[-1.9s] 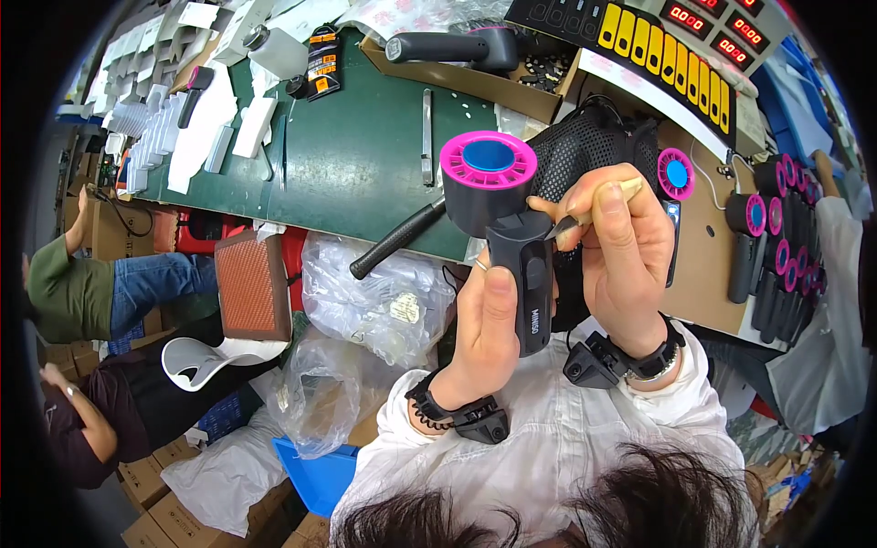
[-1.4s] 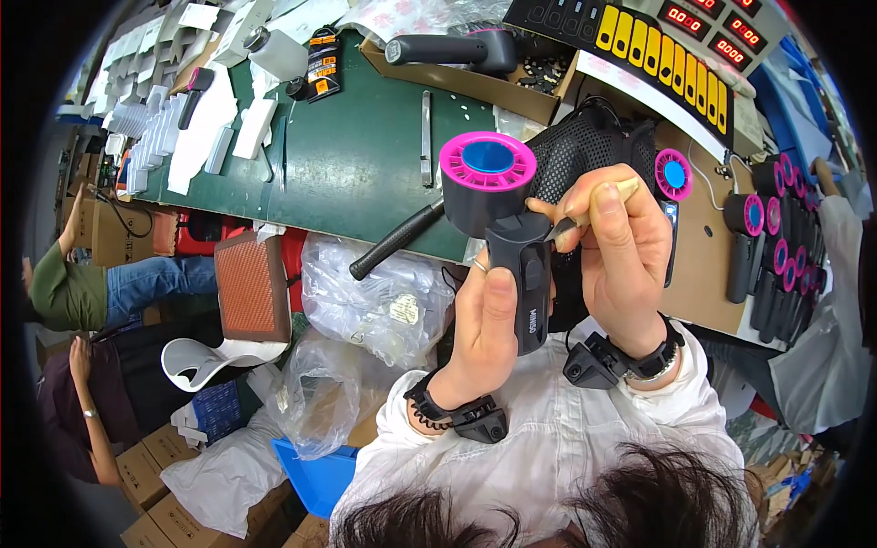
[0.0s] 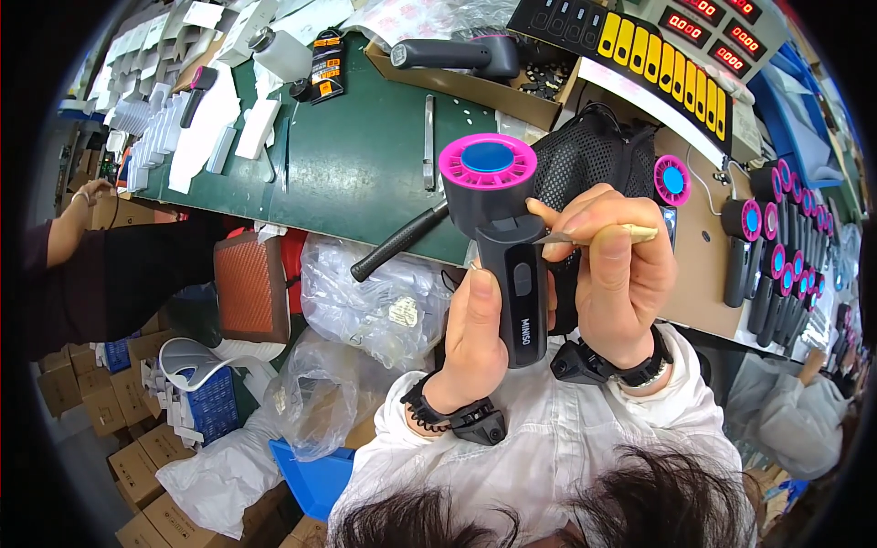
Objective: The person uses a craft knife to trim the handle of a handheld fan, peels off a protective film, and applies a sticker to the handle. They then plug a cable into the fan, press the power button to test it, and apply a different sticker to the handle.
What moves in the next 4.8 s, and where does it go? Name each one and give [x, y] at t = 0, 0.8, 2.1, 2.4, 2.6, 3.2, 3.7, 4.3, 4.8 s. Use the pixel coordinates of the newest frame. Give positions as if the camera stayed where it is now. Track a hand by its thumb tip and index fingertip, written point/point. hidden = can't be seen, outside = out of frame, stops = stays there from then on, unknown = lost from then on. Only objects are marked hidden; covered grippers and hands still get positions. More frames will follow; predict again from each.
craft knife with tape-wrapped handle: [598, 236] [601, 246] [608, 244] [605, 243] [606, 247] [611, 260] [608, 247] [604, 221] [604, 218]
black MINISO handle sticker: [523, 301] [529, 301] [532, 306] [532, 305] [533, 305] [534, 299] [537, 300] stops
left hand: [470, 277]/[537, 258] [478, 274]/[539, 258] [480, 279]/[541, 259] [482, 276]/[541, 260] [484, 274]/[544, 261] [490, 273]/[536, 245] [493, 278]/[533, 244] [499, 276]/[542, 249] [494, 276]/[552, 278]

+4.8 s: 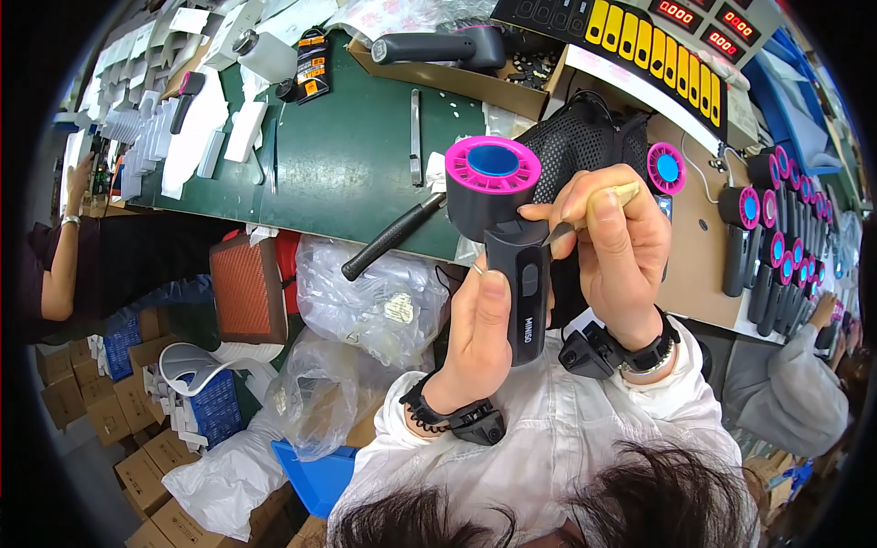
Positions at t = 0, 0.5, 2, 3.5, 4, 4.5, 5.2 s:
dark gray handheld fan with pink ring: [510, 242] [512, 244] [511, 248] [519, 248] [524, 242] [528, 243] [521, 244]
craft knife with tape-wrapped handle: [592, 210] [604, 219] [593, 211] [591, 211] [592, 223] [601, 254] [588, 271]
left hand: [479, 273]/[542, 272] [484, 279]/[535, 253] [476, 272]/[534, 257] [482, 255]/[546, 259] [491, 243]/[548, 255] [516, 263]/[553, 262] [510, 281]/[546, 262]
right hand: [602, 196]/[570, 211] [608, 209]/[573, 221] [598, 198]/[569, 218] [595, 195]/[566, 219] [589, 214]/[564, 230] [584, 251]/[562, 247] [565, 265]/[550, 260]

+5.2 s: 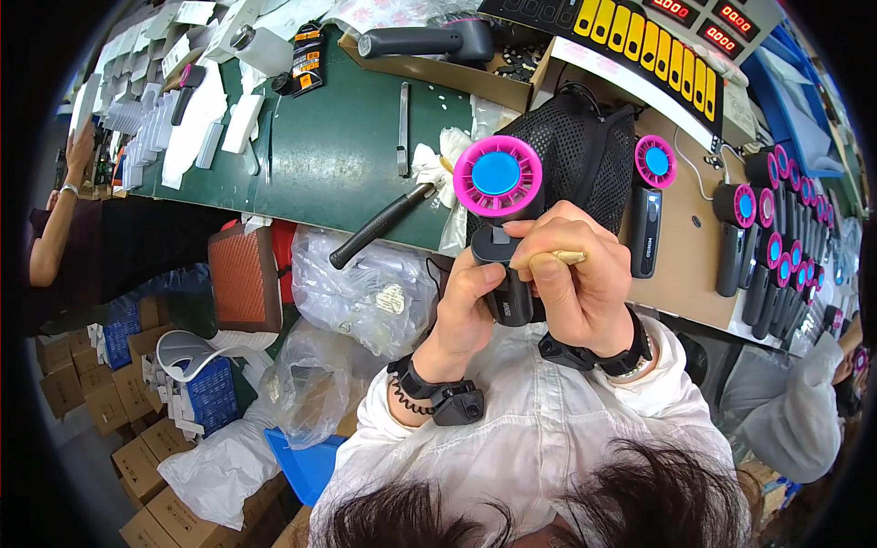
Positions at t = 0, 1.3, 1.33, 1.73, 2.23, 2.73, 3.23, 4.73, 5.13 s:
dark gray handheld fan with pink ring: [497, 233] [474, 228] [470, 225] [513, 232] [563, 236] [596, 222] [601, 214] [631, 239] [631, 241]
craft knife with tape-wrapped handle: [552, 258] [710, 196] [722, 203] [680, 227] [684, 219] stops
black MINISO handle sticker: [506, 296] hidden hidden [502, 294] [567, 299] [607, 292] [612, 282] [639, 291] [640, 295]
left hand: [485, 270]/[524, 252] [445, 257]/[510, 247] [435, 259]/[503, 249] [475, 260]/[534, 257] [541, 257]/[588, 252] [596, 265]/[616, 237] [582, 219]/[624, 221] [607, 207]/[654, 246] [605, 205]/[654, 244]
right hand: [535, 253]/[522, 249] [712, 198]/[691, 185] [729, 204]/[711, 189] [688, 230]/[682, 214] [706, 237]/[700, 220] [626, 283]/[639, 262] [632, 256]/[644, 247] [662, 267]/[671, 252] [658, 270]/[676, 248]

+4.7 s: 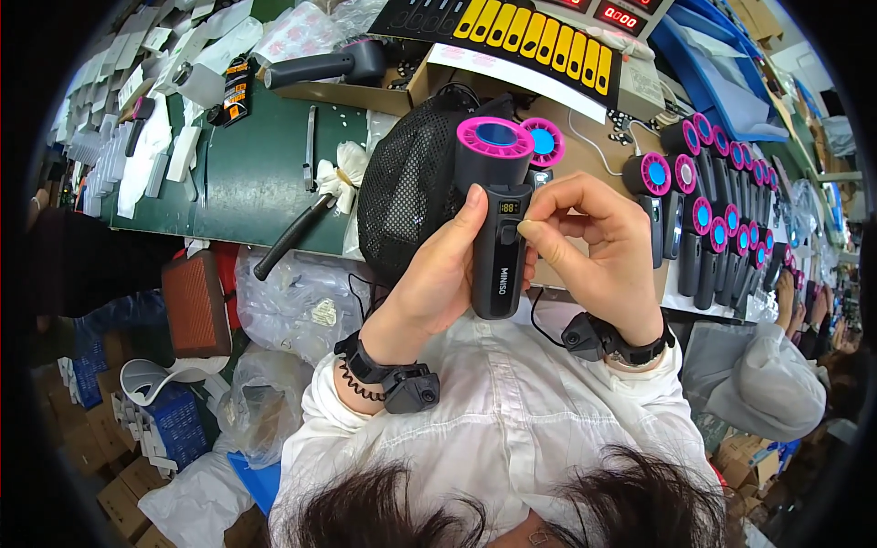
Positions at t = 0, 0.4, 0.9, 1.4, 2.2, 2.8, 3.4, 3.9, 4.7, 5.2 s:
dark gray handheld fan with pink ring: [499, 214] [500, 216] [524, 212] [629, 185] [613, 162] [565, 173] [516, 161] [470, 176] [393, 205] [231, 275]
craft knife with tape-wrapped handle: [582, 195] [582, 195] [582, 195] [582, 195] [582, 195] [582, 195] [582, 195] [582, 195] [595, 191] [409, 161]
black MINISO handle sticker: [506, 260] [508, 264] [529, 267] [632, 218] [714, 222] [554, 65] [564, 50] stops
left hand: [467, 186]/[530, 218] [464, 185]/[529, 216] [490, 174]/[555, 217] [620, 134]/[645, 197] [602, 123]/[626, 177] [534, 141]/[584, 195] [466, 133]/[540, 175] unknown
right hand: [531, 233]/[537, 217] [529, 238]/[541, 212] [553, 239]/[592, 254] [655, 192]/[692, 203] [741, 211]/[772, 246] [558, 31]/[568, 26] [626, 93]/[621, 86] [601, 208]/[600, 194] [605, 198]/[610, 197] [275, 168]/[284, 158]

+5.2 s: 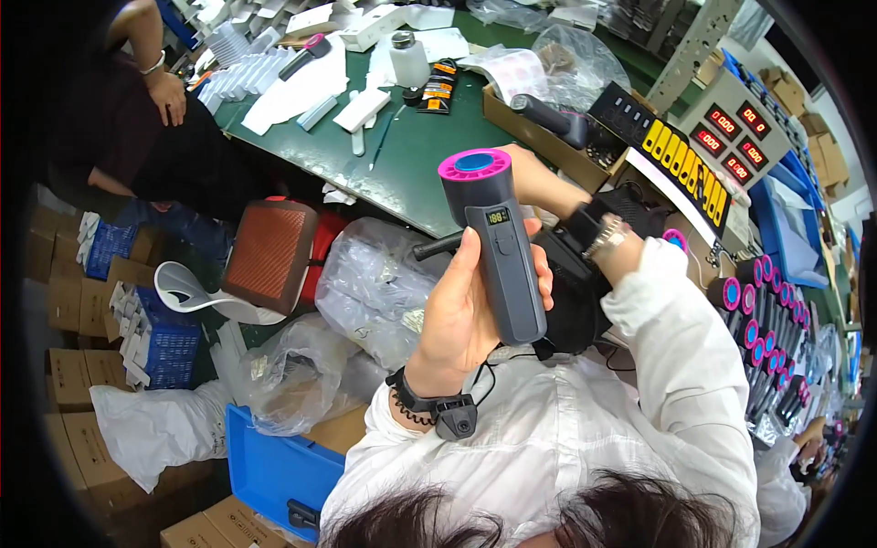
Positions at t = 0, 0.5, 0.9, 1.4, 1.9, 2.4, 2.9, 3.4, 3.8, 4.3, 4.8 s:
dark gray handheld fan with pink ring: [497, 240] [494, 251] [587, 256] [695, 289] [728, 305] [727, 306] [728, 309] [712, 295] [711, 290] [702, 283] [698, 275]
craft knife with tape-wrapped handle: [576, 223] [447, 167] stops
left hand: [456, 224]/[534, 223] [496, 262]/[529, 247] [598, 271]/[612, 265] [707, 316]/[703, 297] [726, 346]/[726, 305] [727, 347]/[728, 301] [725, 351]/[731, 303] [718, 337]/[718, 296] [714, 332]/[719, 284] [699, 320]/[699, 284] [696, 313]/[694, 279]
right hand: [475, 178]/[479, 173] [487, 142]/[480, 127] [711, 220]/[697, 194] [720, 315]/[713, 270] [743, 331]/[737, 282] [744, 333]/[737, 280] [745, 338]/[737, 281] [730, 337]/[743, 304] [715, 320]/[725, 294] [695, 305]/[702, 284] [691, 303]/[699, 276]

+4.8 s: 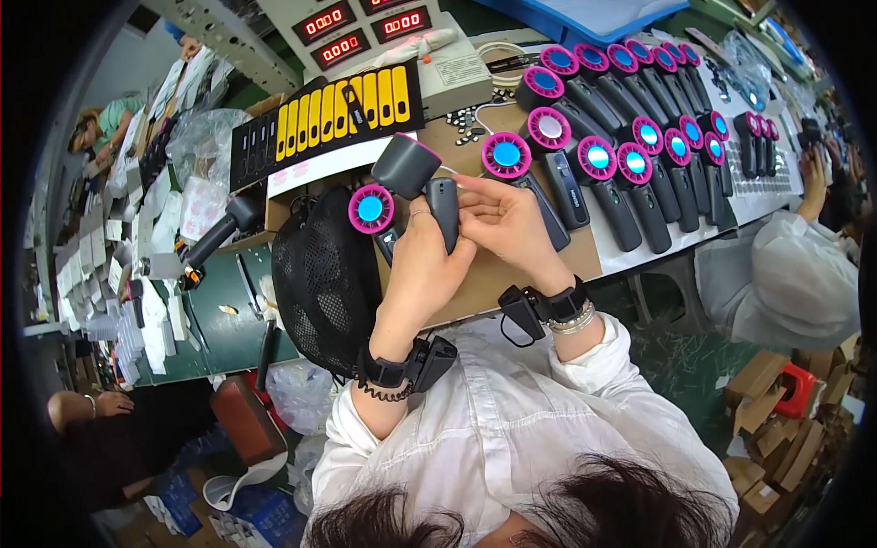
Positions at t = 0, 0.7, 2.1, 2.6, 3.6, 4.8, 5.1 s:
dark gray handheld fan with pink ring: [432, 193] [440, 189] [428, 257] [437, 249] [415, 216] stops
white charging cable: [449, 170] [452, 170] [399, 168] [421, 170] [387, 168] stops
left hand: [467, 235]/[435, 200] [460, 230]/[434, 201] [461, 300]/[463, 254] [473, 267]/[470, 257] [362, 327]/[375, 309] [451, 261]/[460, 255] [444, 267]/[458, 271]
right hand: [468, 216]/[455, 178] [466, 214]/[454, 180] [465, 182]/[427, 198] [497, 176]/[476, 162] [438, 290]/[402, 262] [472, 277]/[436, 214] [485, 258]/[439, 211]

